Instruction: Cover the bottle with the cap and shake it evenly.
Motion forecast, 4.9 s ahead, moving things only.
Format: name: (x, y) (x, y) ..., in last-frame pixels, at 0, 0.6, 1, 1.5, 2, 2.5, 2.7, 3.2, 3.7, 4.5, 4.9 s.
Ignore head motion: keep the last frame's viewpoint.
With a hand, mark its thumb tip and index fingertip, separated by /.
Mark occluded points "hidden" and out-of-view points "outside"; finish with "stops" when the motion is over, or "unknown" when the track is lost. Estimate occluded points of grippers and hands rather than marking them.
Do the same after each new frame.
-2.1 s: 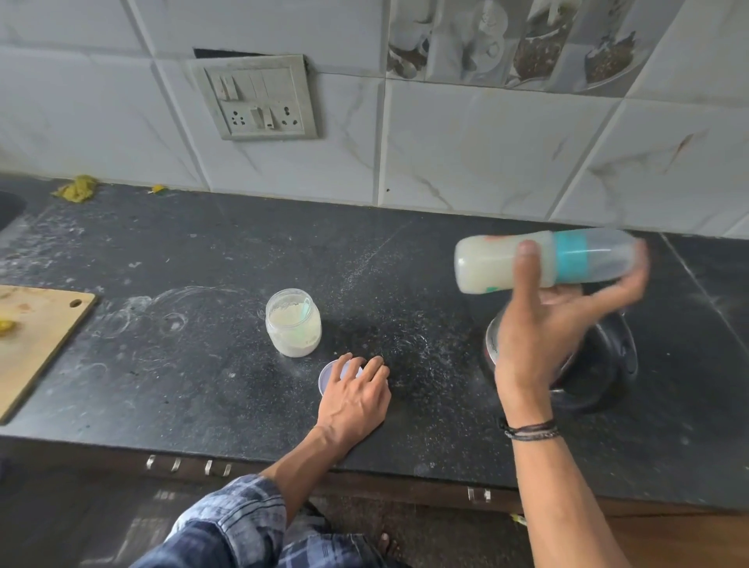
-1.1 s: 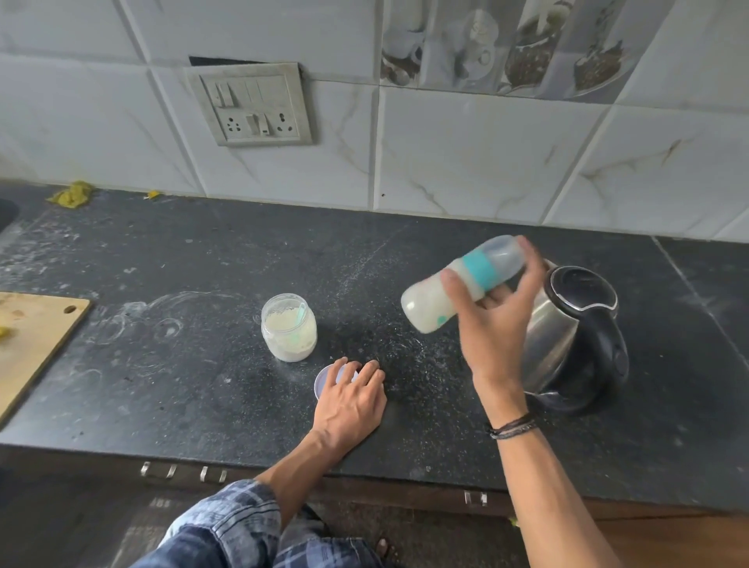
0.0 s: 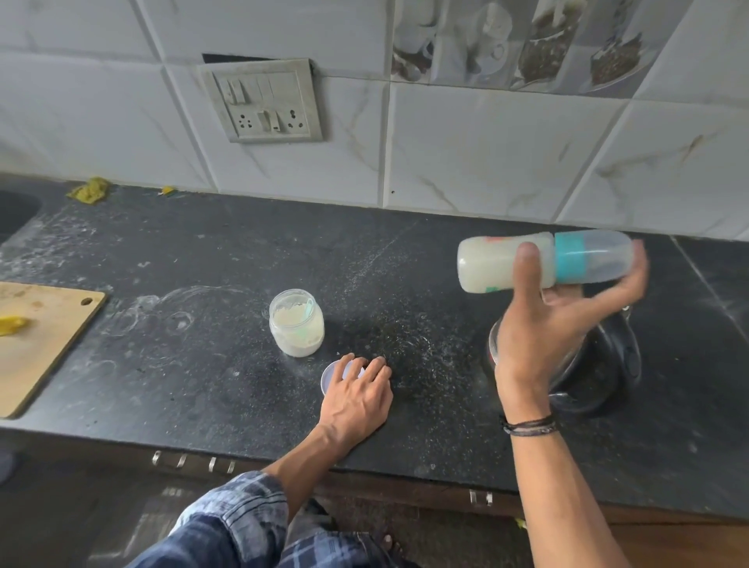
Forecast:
baby bottle with teal collar and clear cap: (543, 261) (518, 263) (465, 276) (509, 274) (465, 285) (520, 268) (506, 271) (465, 286) (522, 266) (451, 303) (444, 312)
right hand: (516, 250)/(608, 246) (487, 254)/(587, 234) (451, 264)/(534, 232) (486, 262)/(579, 249) (444, 277)/(515, 233) (491, 258)/(585, 241) (483, 258)/(579, 234) (450, 275)/(529, 237) (490, 259)/(589, 242) (426, 307)/(491, 254) (421, 315)/(473, 267)

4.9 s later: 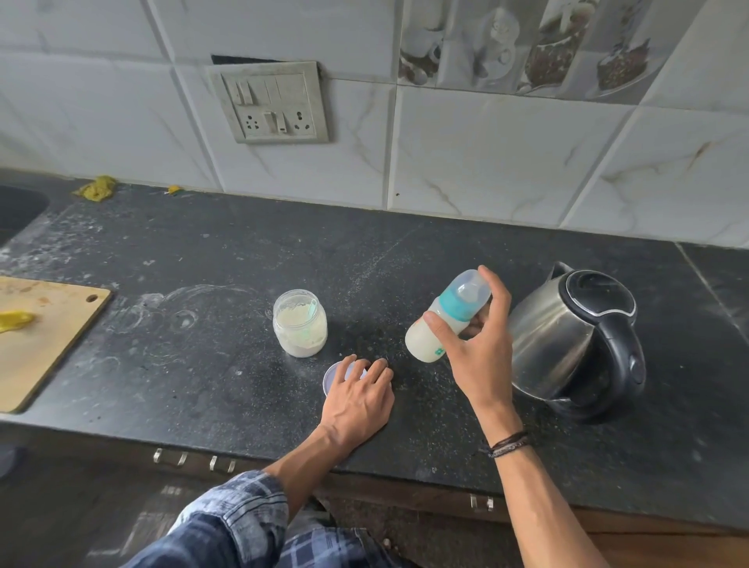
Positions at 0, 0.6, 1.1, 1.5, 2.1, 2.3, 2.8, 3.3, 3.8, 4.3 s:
baby bottle with teal collar and clear cap: (448, 315) (531, 251) (476, 294) (496, 291) (496, 291) (461, 297) (503, 286) (467, 303) (521, 290) (470, 305)
right hand: (425, 317)/(478, 270) (509, 237)/(597, 213) (464, 283)/(536, 248) (479, 277)/(558, 256) (478, 279)/(565, 256) (449, 286)/(516, 248) (478, 278)/(560, 257) (447, 295)/(512, 256) (498, 287)/(585, 267) (449, 299)/(515, 261)

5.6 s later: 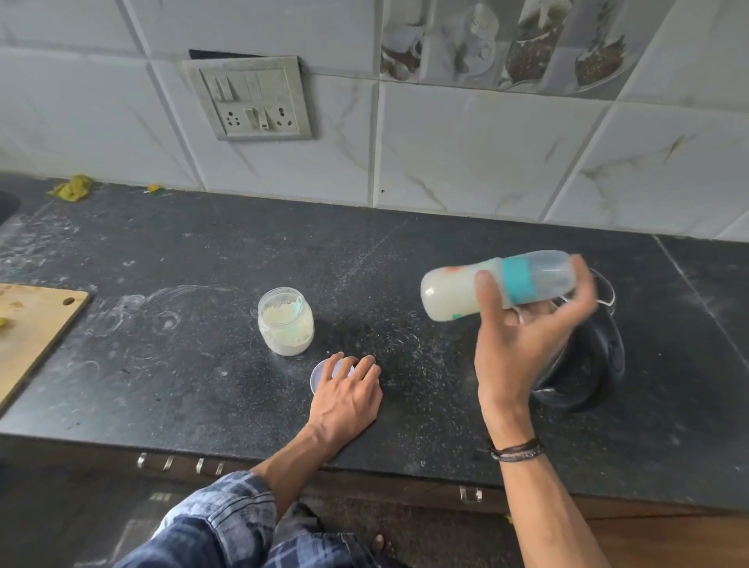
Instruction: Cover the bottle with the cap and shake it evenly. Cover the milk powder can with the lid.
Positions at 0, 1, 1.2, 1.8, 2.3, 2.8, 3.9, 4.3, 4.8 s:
baby bottle with teal collar and clear cap: (497, 285) (443, 305) (499, 293) (418, 330) (407, 334) stops
round pale lavender lid: (331, 377) (331, 377) (331, 377) (331, 377) (335, 380) (334, 381) (299, 301) (284, 304) (279, 302)
left hand: (372, 379)/(370, 378) (373, 379)/(371, 377) (373, 378)/(371, 377) (372, 382)/(372, 376) (349, 387)/(352, 379) (279, 362)/(281, 352) (292, 344)/(280, 294) stops
right hand: (481, 275)/(566, 258) (434, 295)/(505, 266) (473, 286)/(558, 274) (399, 336)/(429, 293) (388, 346)/(426, 300) (338, 392)/(361, 355) (280, 323)/(298, 262) (273, 325)/(274, 271) (249, 320)/(284, 282)

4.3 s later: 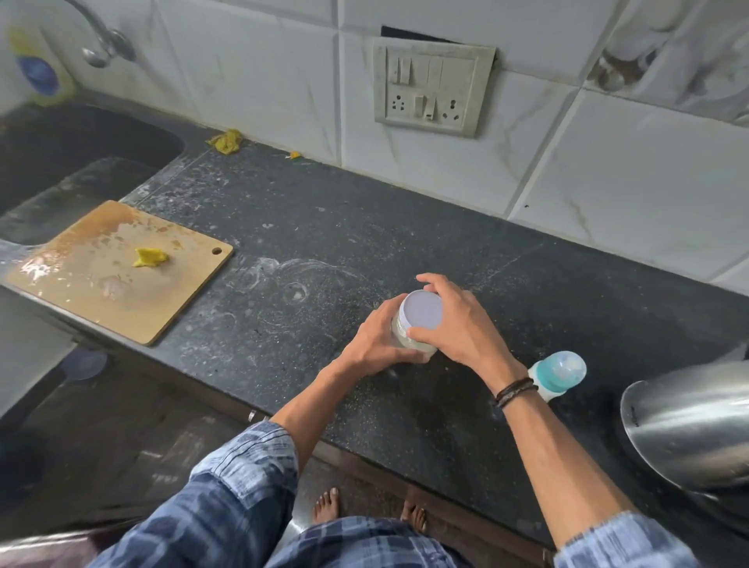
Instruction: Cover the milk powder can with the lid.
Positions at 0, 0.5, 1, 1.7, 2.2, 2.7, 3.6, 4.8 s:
right hand: (411, 332)/(422, 277) (394, 323)/(428, 289) (415, 336)/(444, 301) (409, 336)/(422, 277) (412, 335)/(417, 275) (419, 329)/(436, 273) (418, 342)/(413, 279) (408, 332)/(429, 287)

